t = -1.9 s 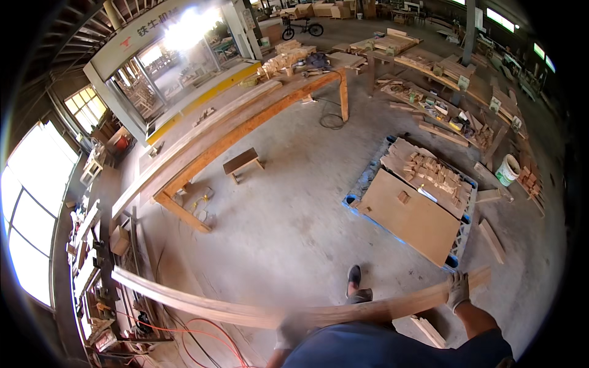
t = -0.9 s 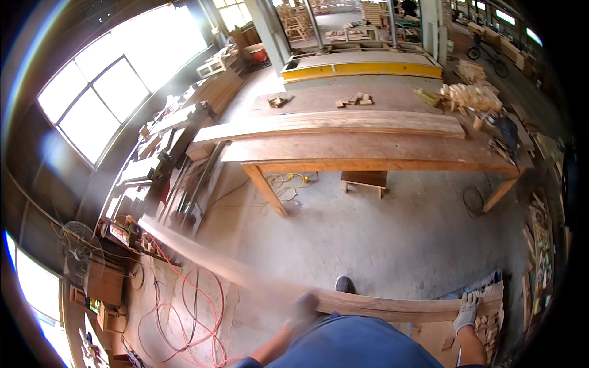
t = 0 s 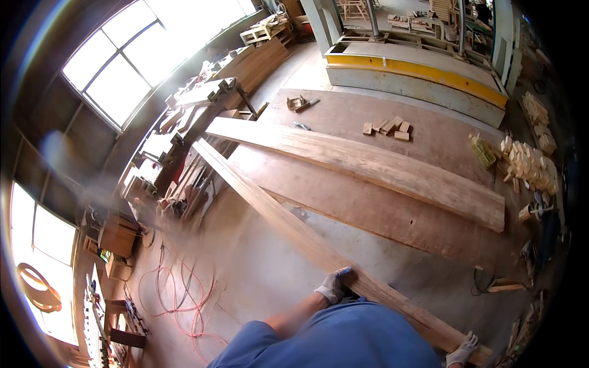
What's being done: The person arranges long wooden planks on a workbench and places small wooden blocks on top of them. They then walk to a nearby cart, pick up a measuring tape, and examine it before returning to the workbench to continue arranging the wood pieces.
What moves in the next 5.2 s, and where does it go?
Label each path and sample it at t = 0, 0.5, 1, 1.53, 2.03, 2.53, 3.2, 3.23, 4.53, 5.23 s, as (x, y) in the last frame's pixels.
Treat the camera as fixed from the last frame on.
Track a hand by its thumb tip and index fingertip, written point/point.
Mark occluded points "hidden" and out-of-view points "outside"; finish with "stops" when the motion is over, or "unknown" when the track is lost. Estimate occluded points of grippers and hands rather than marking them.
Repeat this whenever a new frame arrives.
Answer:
long narrow wooden plank: (318, 247) (335, 220) (333, 201) (366, 219) (375, 228) (373, 216) (331, 202) (332, 202) (355, 199) (334, 185)
long narrow wooden plank: (311, 255) (329, 214) (341, 182) (381, 212) (386, 228) (379, 224) (341, 197) (342, 197) (335, 175) (335, 175)
left hand: (349, 269)/(356, 272) (362, 230)/(368, 234) (333, 202)/(337, 205) (360, 235)/(362, 242) (352, 225)/(349, 235) (352, 225)/(350, 235) (376, 228)/(375, 236) (376, 228)/(376, 236) (376, 200)/(380, 201) (353, 196)/(355, 202)
right hand: (446, 353)/(471, 333) (483, 310)/(498, 285) (477, 264)/(483, 238) (467, 271)/(479, 255) (501, 266)/(504, 267) (494, 248)/(496, 245) (469, 254)/(475, 240) (470, 254)/(476, 240) (490, 248)/(494, 252) (463, 254)/(469, 238)

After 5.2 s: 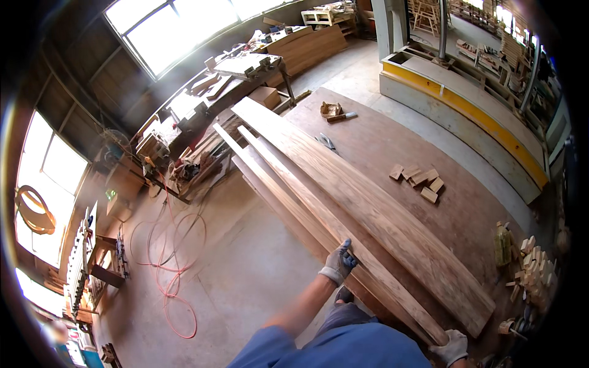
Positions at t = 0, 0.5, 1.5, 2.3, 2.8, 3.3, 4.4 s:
long narrow wooden plank: (333, 225) (359, 254) (420, 266) (421, 258) (406, 268) (389, 257) (353, 246)
left hand: (350, 242)/(350, 249) (375, 273)/(377, 274) (373, 292)/(376, 294) (369, 293)/(370, 292) (372, 268)/(376, 270) (375, 263)/(373, 262) (373, 254)/(374, 259)
right hand: (422, 351)/(438, 337) (434, 365)/(447, 355) (429, 292)/(430, 287) (448, 316)/(465, 307) (450, 330)/(452, 336) (446, 332)/(435, 349) (440, 353)/(452, 346)

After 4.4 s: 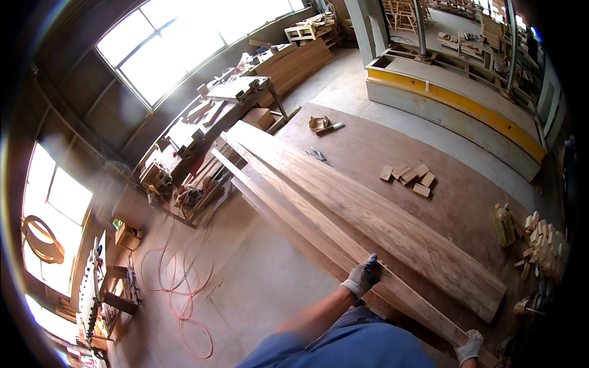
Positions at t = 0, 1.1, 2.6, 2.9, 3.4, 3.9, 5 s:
long narrow wooden plank: (350, 247) (346, 227) (329, 212) stops
long narrow wooden plank: (322, 249) (322, 249) (326, 250) (326, 251) (334, 259) (335, 263) (344, 279)
left hand: (374, 255)/(376, 259) (371, 239)/(364, 243) (345, 265)/(347, 273) (337, 260)/(348, 264) (343, 269)/(364, 274) (338, 262)/(356, 267) (347, 269)/(355, 269)
right hand: (454, 344)/(466, 336) (437, 314)/(452, 303) (432, 341)/(443, 329) (435, 345)/(446, 331) (442, 355)/(453, 340) (440, 350)/(449, 340) (441, 343)/(451, 331)

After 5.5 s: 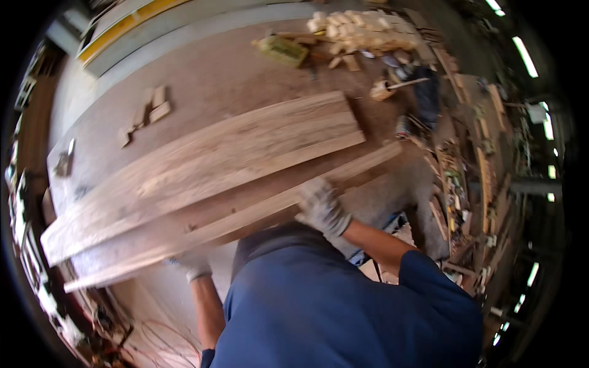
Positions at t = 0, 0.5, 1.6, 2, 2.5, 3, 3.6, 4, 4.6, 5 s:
long narrow wooden plank: (202, 236) (158, 252) (168, 248) (171, 247) (170, 239) (175, 231) (180, 230) (170, 234) (173, 224) (161, 221)
left hand: (179, 237)/(185, 225) (169, 255)/(178, 231) (187, 247)/(201, 226) (183, 240)/(186, 233) (187, 225)/(191, 222) (192, 216)/(196, 220) (193, 222)/(196, 226) (179, 237)/(191, 219) (191, 216)/(201, 218) (183, 207)/(197, 211)
right hand: (302, 214)/(299, 195) (324, 187)/(321, 160) (343, 191)/(340, 173) (349, 193)/(348, 182) (338, 191)/(339, 179) (335, 186)/(340, 178) (329, 189)/(339, 180) (333, 178)/(328, 163) (331, 177)/(330, 159) (317, 177)/(317, 159)

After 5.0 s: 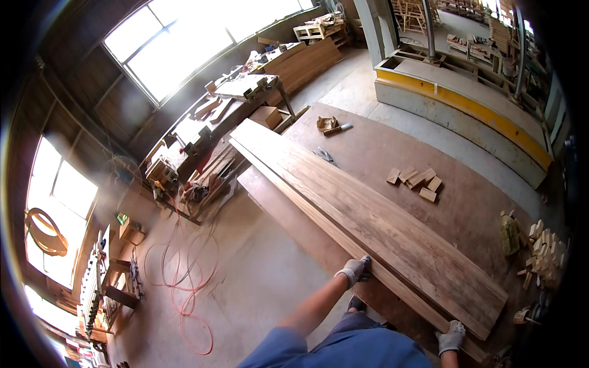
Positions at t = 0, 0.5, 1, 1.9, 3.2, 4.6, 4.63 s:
long narrow wooden plank: (344, 241) (353, 248) (370, 259) (375, 259) (371, 264) (382, 264) (383, 261)
left hand: (368, 255)/(369, 268) (361, 254)/(361, 260) (352, 251)/(349, 252) (353, 247)/(350, 254) (343, 236)/(341, 239) (372, 267)/(371, 247) (374, 267)/(368, 247)
right hand: (436, 335)/(451, 325) (429, 321)/(440, 315) (461, 344)/(471, 348) (467, 338)/(474, 339) (458, 344)/(464, 346) (465, 341)/(472, 339) (465, 342)/(471, 340)

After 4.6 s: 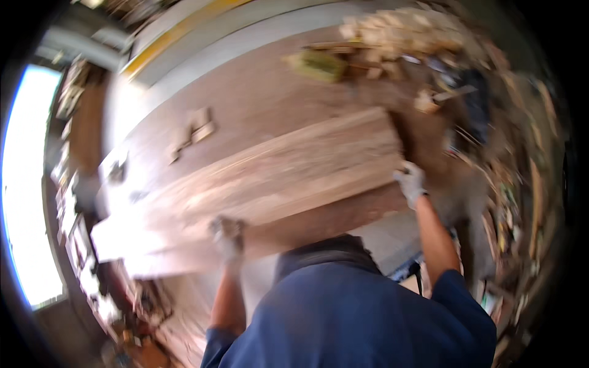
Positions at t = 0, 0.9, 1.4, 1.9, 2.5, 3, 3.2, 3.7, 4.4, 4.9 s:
long narrow wooden plank: (233, 217) (223, 227) (240, 221) (243, 219) (217, 227) (205, 240) (205, 240) (214, 246) (258, 216) (269, 198)
left hand: (239, 222)/(218, 216) (253, 230)/(232, 219) (249, 233)/(229, 218) (264, 233)/(239, 215) (278, 230)/(256, 214) (271, 241)/(252, 226) (252, 236)/(233, 237) (224, 238)/(242, 230) (239, 208)/(258, 201) (287, 204)/(277, 194)
right hand: (395, 173)/(401, 164) (396, 168)/(411, 158) (387, 169)/(401, 158) (384, 178)/(396, 168) (398, 171)/(404, 167) (387, 197)/(388, 179) (392, 201)/(389, 181) (416, 198)/(417, 178) (434, 197)/(436, 177) (409, 182)/(415, 163)

